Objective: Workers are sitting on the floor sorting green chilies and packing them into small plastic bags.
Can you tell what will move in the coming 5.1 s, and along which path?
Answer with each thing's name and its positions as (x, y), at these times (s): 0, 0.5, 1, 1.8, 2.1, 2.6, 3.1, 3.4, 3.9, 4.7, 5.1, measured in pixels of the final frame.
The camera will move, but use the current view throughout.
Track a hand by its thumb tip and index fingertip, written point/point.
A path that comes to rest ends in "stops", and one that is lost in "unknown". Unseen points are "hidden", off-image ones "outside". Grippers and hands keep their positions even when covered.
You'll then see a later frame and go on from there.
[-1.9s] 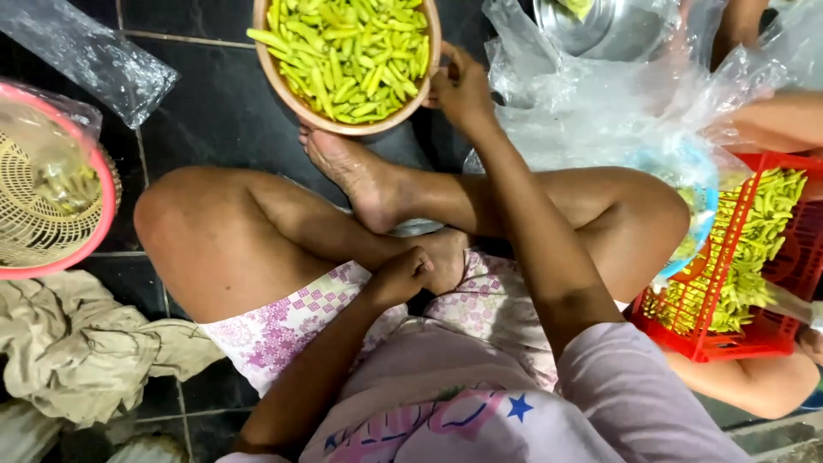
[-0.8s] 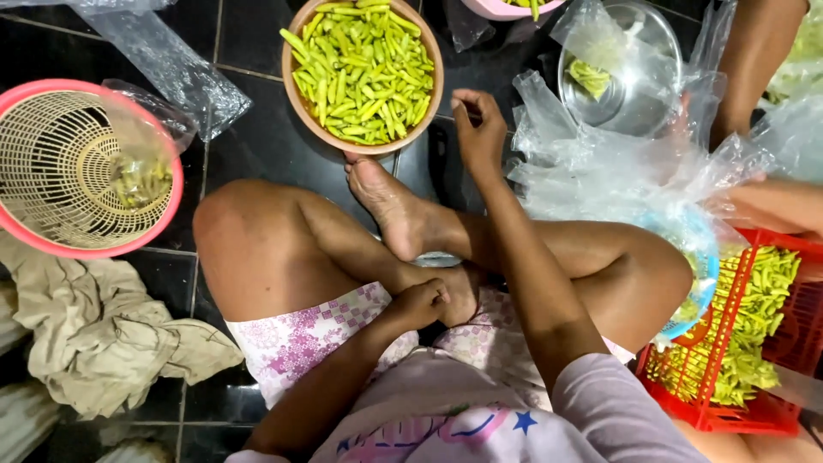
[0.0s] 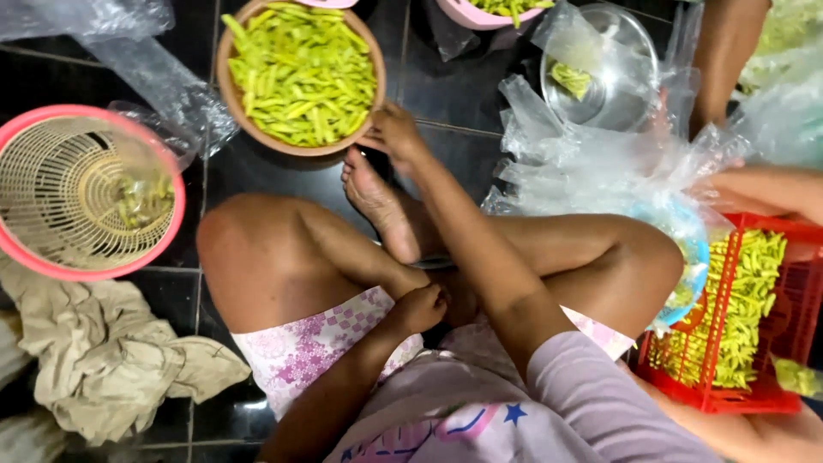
brown bowl of green chilies: (301, 75) (292, 58) stops
small plastic bag of chilies: (570, 80) (570, 80) (570, 80) (605, 59) (526, 251) (449, 306) (447, 295) (455, 285) (448, 278) (431, 303) (460, 349)
empty clear plastic bag: (575, 39) (584, 52) (593, 40) (671, 6) (671, 6) (671, 6) (671, 6) (671, 6) (671, 6) hidden hidden
left hand: (447, 303)/(441, 303) (436, 309)/(437, 311) (432, 301)/(437, 303) (433, 298)/(442, 303) (427, 297)/(435, 297) (420, 286)/(427, 281) (417, 280)/(425, 269) (423, 285)/(426, 273) (420, 294)/(421, 272) (438, 314)/(442, 300) (442, 323)/(443, 321)
right hand: (376, 111)/(372, 102) (531, 81)/(540, 60) (549, 81)/(545, 72) (595, 57)/(649, 15) (528, 252)/(518, 222) (489, 306)/(487, 287) (480, 319)/(469, 296) (486, 297)/(474, 279) (468, 301)/(458, 282) (447, 315)/(444, 305) (515, 374)/(506, 363)

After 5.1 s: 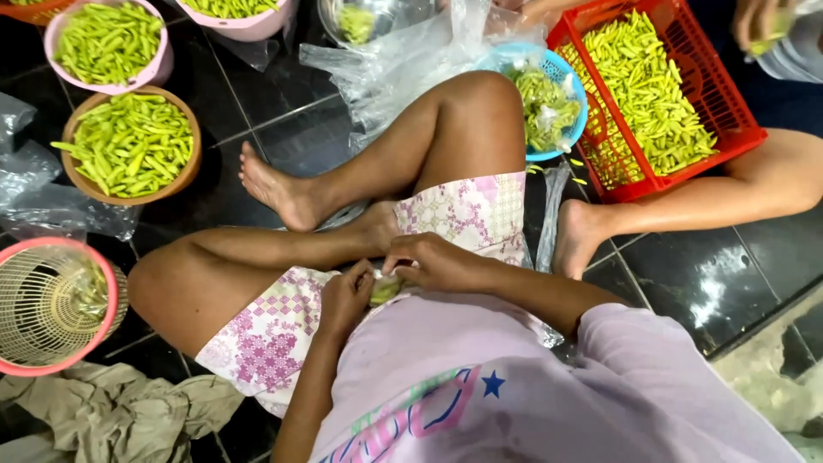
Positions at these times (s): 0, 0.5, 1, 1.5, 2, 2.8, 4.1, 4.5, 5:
small plastic bag of chilies: (383, 288) (377, 281) (390, 289) (355, 247) (278, 122) (241, 135) stops
small plastic bag of chilies: hidden hidden hidden hidden hidden hidden (553, 140) (553, 140) (523, 133)
left hand: (371, 278)/(376, 277) (358, 277)/(358, 280) (366, 276)/(372, 267) (318, 250)/(326, 241) (312, 255)/(316, 239) (332, 265)/(340, 260) (342, 263)/(352, 261) (345, 263)/(354, 262) (352, 264)/(356, 249)
right hand: (400, 274)/(387, 270) (586, 107)/(589, 92) (487, 137)/(490, 118) (331, 248)/(306, 243) (266, 106)/(274, 120) (452, 61)/(453, 33) (578, 141)/(571, 147) (574, 156)/(579, 150) (551, 146)/(541, 129)

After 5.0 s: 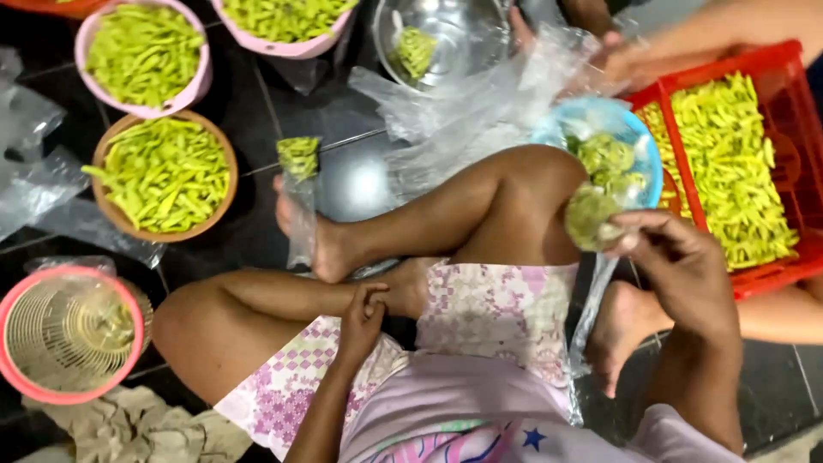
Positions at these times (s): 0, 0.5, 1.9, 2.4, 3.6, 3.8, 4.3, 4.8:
small plastic bag of chilies: (593, 217) (385, 315) (253, 175) stops
left hand: (380, 306)/(386, 289) (386, 318)/(376, 287) (390, 291)/(393, 292) (378, 301)/(384, 290) (381, 304)/(390, 293) (382, 303)/(393, 289) (383, 298)/(398, 286) (381, 296)/(393, 283)
right hand: (625, 243)/(617, 222) (354, 314)/(359, 304) (270, 264)/(259, 256) (280, 195)/(280, 195) (230, 154)/(224, 109) (358, 164)/(337, 138) (660, 165)/(663, 145) (585, 138)/(614, 124)

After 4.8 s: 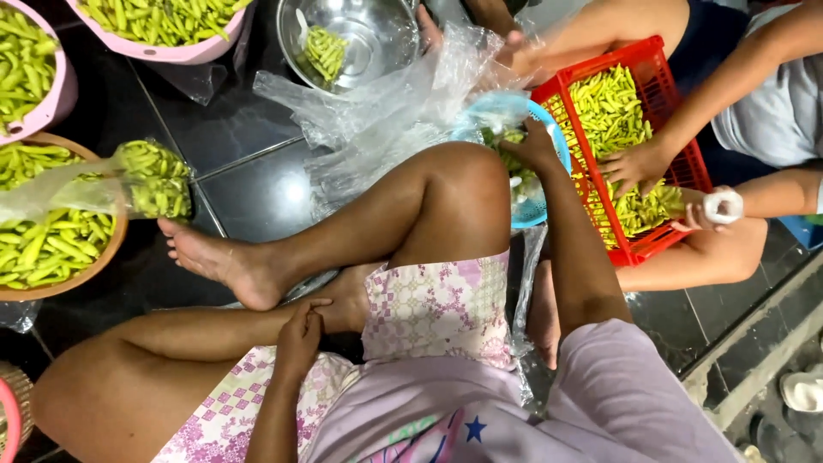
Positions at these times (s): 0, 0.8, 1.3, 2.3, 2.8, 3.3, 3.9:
small plastic bag of chilies: (512, 148) (353, 319) (317, 304) (196, 201) (223, 177) stops
left hand: (319, 316)/(331, 302) (321, 326)/(333, 309) (324, 310)/(321, 327) (318, 326)/(315, 293) (318, 321)/(319, 290) (316, 323)/(321, 294) (312, 328)/(322, 307)
right hand: (496, 141)/(518, 126) (345, 314)/(343, 314) (291, 314)/(284, 310) (144, 220)/(105, 185) (531, 158)/(533, 134) (544, 142)/(552, 124) (550, 144)/(565, 126)

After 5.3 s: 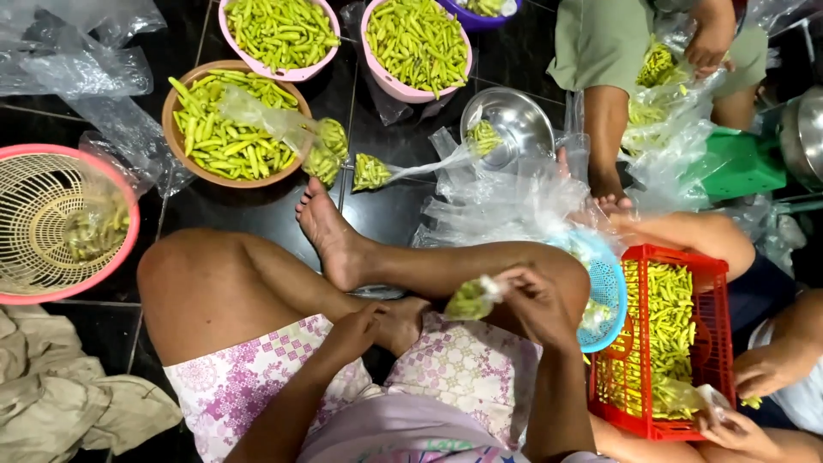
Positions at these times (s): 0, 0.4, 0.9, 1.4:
small plastic bag of chilies: (472, 300) (392, 316) (386, 316) (377, 310)
left hand: (374, 325)/(386, 309) (369, 322)/(379, 304) (368, 319)/(371, 304) (366, 315)/(365, 292)
right hand: (502, 290)/(496, 282) (412, 298)/(406, 300) (400, 298)/(390, 299) (390, 290)/(381, 287)

